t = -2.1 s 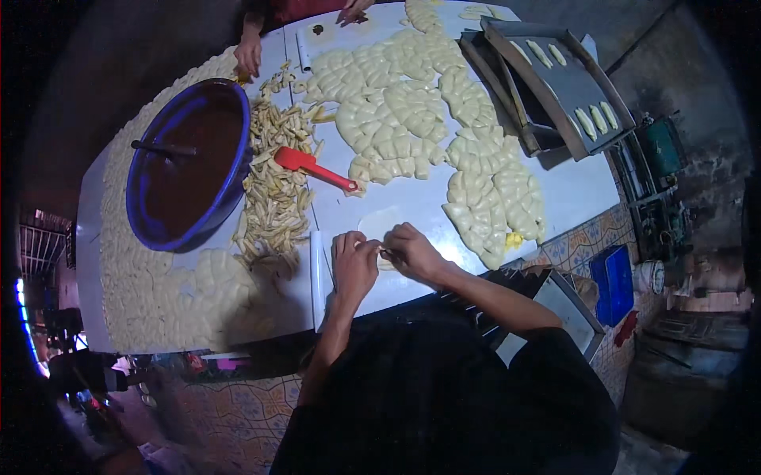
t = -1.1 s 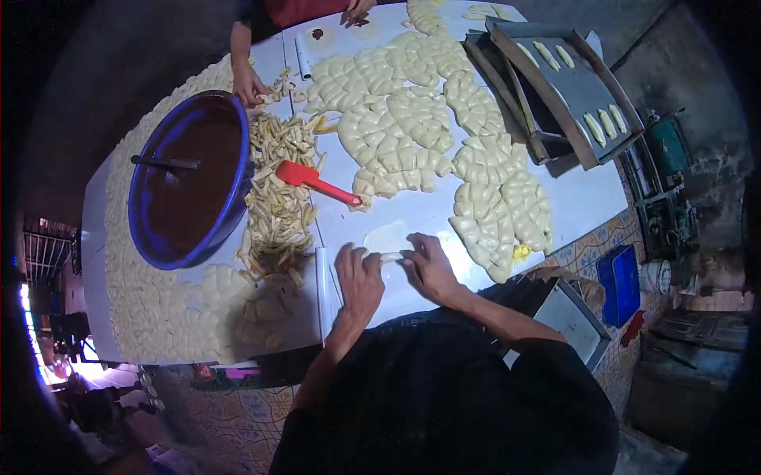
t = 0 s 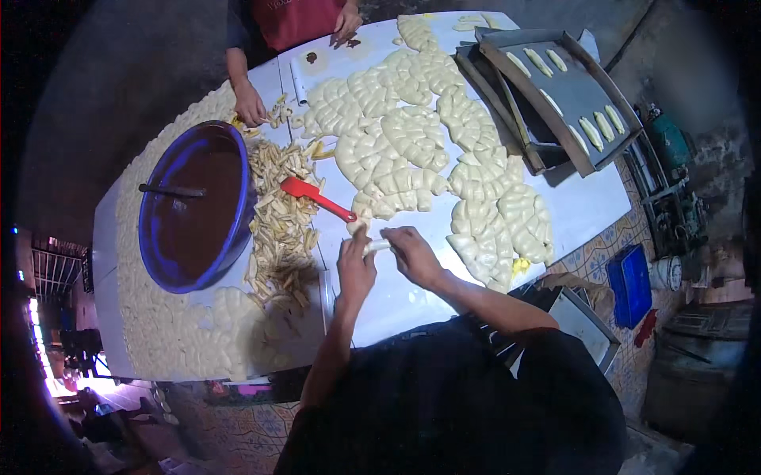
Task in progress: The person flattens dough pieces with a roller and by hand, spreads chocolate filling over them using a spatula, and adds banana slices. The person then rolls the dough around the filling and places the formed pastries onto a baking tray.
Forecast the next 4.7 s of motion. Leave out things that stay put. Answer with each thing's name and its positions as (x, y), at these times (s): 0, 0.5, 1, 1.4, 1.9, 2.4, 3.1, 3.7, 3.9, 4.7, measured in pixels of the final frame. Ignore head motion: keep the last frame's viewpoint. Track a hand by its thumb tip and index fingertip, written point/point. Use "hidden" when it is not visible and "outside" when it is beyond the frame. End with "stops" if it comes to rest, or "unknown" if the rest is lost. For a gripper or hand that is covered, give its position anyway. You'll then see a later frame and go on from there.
white rolling pin: (326, 303) (326, 303) (326, 303) (326, 303) (326, 303) (326, 303) (331, 316) (393, 294) (395, 280) (385, 248)
pale dough piece: (378, 246) (409, 317) stops
pale dough piece: hidden hidden (434, 173) (461, 180) (417, 260) (391, 284) (389, 280) (395, 280) stops
left hand: (372, 250)/(363, 223) (391, 332)/(384, 306) (390, 287)/(380, 266) (437, 205)/(434, 173) (416, 255)/(412, 235) (375, 277)/(344, 259) (344, 329)/(323, 315) (378, 303)/(375, 287) (382, 287)/(376, 270) (363, 258)/(361, 238)
right hand: (392, 248)/(386, 227) (429, 273)/(420, 266) (435, 179)/(431, 162) (464, 176)/(462, 169) (445, 250)/(444, 213) (409, 280)/(406, 260) (420, 289)/(409, 264) (428, 287)/(422, 269) (427, 273)/(424, 260) (419, 240)/(413, 224)

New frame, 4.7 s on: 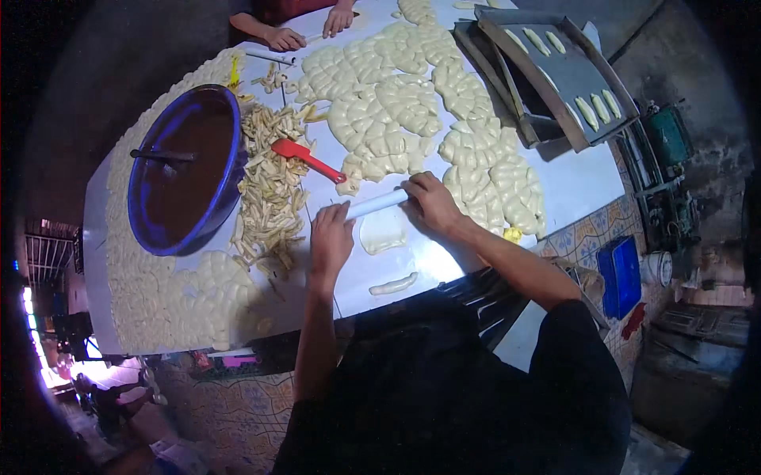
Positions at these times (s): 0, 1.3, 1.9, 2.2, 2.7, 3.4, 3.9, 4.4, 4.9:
white rolling pin: (372, 205) (364, 202) (332, 267) (346, 270) (320, 270) (316, 263) (315, 269) (305, 269) (300, 268)
red spatula: (306, 158) (306, 158) (225, 157) (229, 177) (295, 186) (441, 248) (360, 156) stops
banana slice: hidden hidden hidden hidden hidden hidden hidden (288, 166) (331, 180)
left hand: (349, 217)/(348, 197) (383, 205)/(383, 185) (350, 266)/(340, 239) (365, 275)/(355, 256) (334, 264)/(324, 235) (329, 259)/(317, 230) (328, 262)/(313, 240) (332, 247)/(326, 230) (340, 253)/(336, 239)
right hand: (408, 201)/(401, 185) (361, 139)/(357, 128) (239, 145)/(227, 146) (229, 176)/(232, 174) (306, 165)/(307, 170) (441, 250)/(435, 234) (293, 176)/(286, 166) (292, 167)/(284, 160) (340, 177)/(339, 170)

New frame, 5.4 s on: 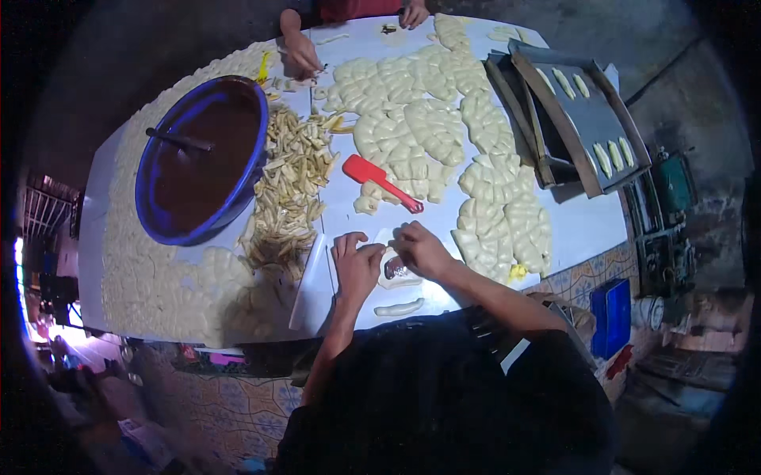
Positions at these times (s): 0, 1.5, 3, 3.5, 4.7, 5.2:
pale dough piece: (398, 309) (398, 309) (386, 314) (543, 182) (580, 123) (580, 123)
pale dough piece: (396, 264) (392, 238) (388, 306) (547, 179) (585, 121) (585, 121)
left hand: (380, 251)/(380, 246) (386, 232)/(360, 208) (382, 315)/(376, 289) (362, 251)/(356, 235) (381, 283)/(384, 270) (335, 294)/(335, 283)
right hand: (401, 252)/(393, 242) (397, 230)/(411, 200) (402, 316)/(388, 290) (555, 188)/(544, 173) (498, 297)/(510, 282) (368, 318)/(355, 290)

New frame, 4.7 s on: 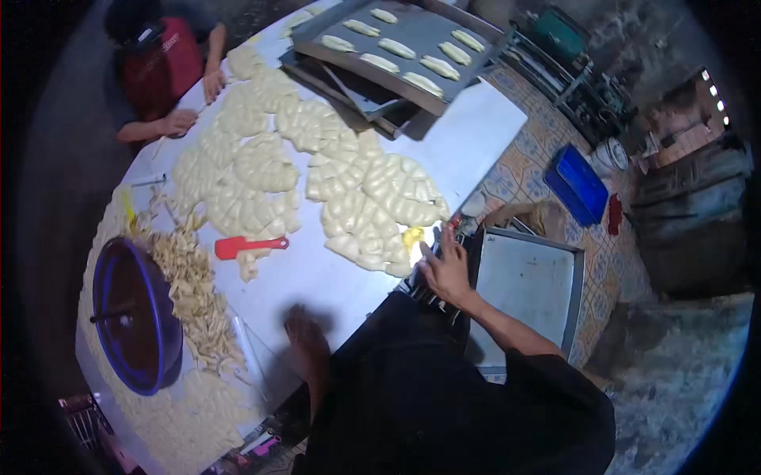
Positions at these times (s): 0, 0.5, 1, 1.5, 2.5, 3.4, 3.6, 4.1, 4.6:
white rolling pin: (250, 359) (250, 359) (250, 359) (250, 359) (250, 359) (297, 324) (290, 308) (271, 288) (302, 334)
pale dough piece: hidden hidden hidden (290, 199) (304, 315) (310, 312) (310, 307) (298, 294) (300, 303)
left hand: (309, 320)/(303, 309) (281, 353)/(276, 344) (286, 342)/(280, 335) (299, 221)/(273, 196) (311, 326)/(279, 310) (305, 325)/(292, 312) (277, 293)/(250, 284) (264, 293)/(254, 281) (306, 339)/(288, 328)
right hand: (419, 262)/(422, 242) (320, 355)/(294, 339) (327, 334)/(317, 331) (296, 192)/(296, 187) (328, 317)/(310, 299) (331, 307)/(311, 295) (303, 281)/(289, 272) (306, 268)/(290, 256) (335, 308)/(323, 301)

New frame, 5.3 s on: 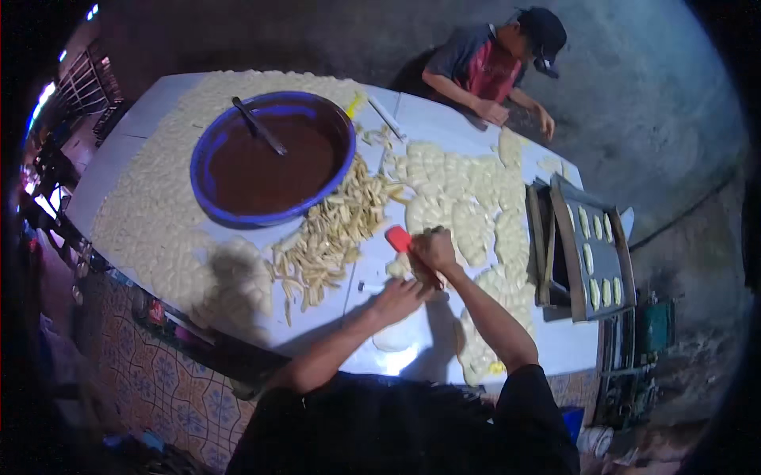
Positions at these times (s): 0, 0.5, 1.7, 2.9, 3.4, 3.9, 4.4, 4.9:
white rolling pin: (398, 290) (336, 324) (333, 316) (325, 314) (333, 320) (331, 312) stops
red spatula: (413, 252) (353, 192) (415, 341) (426, 268) stops
banana slice: hidden hidden hidden (357, 249) (387, 281) (392, 317) (391, 330) hidden
left hand: (412, 298)/(430, 282) (344, 326)/(351, 304) (344, 323)/(344, 294) (335, 315)/(335, 297) (352, 318)/(356, 305) (382, 313)/(385, 308) (378, 347)/(381, 339) (381, 335)/(392, 314)
right hand: (417, 238)/(422, 236) (348, 191)/(347, 189) (410, 352)/(404, 330) (358, 261)/(356, 258) (387, 280)/(383, 273) (396, 325)/(396, 316) (397, 355)/(394, 344) (401, 336)/(401, 323)

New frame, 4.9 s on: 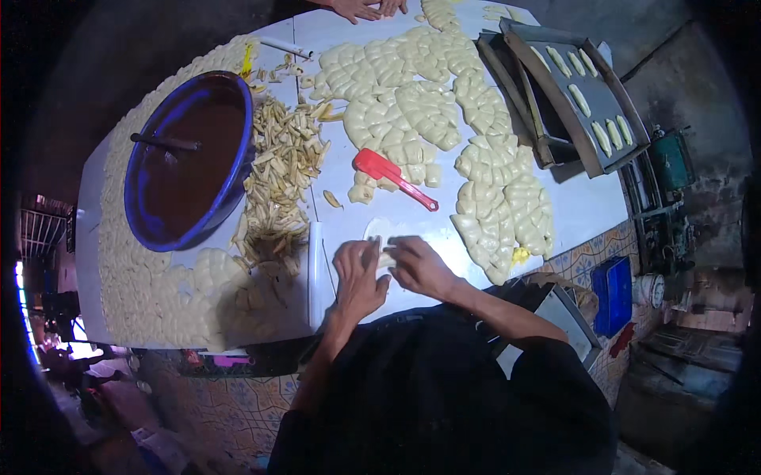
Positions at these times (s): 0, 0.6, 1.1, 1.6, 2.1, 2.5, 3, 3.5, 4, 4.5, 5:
pale dough piece: (384, 253) (380, 223) (380, 216) (403, 281) (403, 306) (403, 306) (403, 306) (403, 306) (403, 306) hidden hidden
pale dough piece: hidden hidden hidden hidden hidden hidden hidden (419, 174) (542, 193) (402, 272) (400, 277)
left hand: (380, 268)/(380, 242) (365, 202)/(339, 180) (374, 230)/(367, 202) (380, 285)/(384, 260) (374, 310)/(371, 287) (341, 287)/(340, 275) (338, 291)/(341, 285) (331, 288)/(335, 284) (412, 261)/(411, 242) (389, 266)/(384, 246) (389, 271)/(370, 241)
right hand: (400, 260)/(393, 247) (386, 209)/(402, 181) (390, 225)/(394, 196) (415, 276)/(398, 264) (501, 287)/(514, 257) (372, 265)/(364, 234) (378, 293)/(364, 283) (423, 175)/(423, 164) (540, 199)/(543, 166) (401, 273)/(396, 245) (400, 270)/(392, 255)

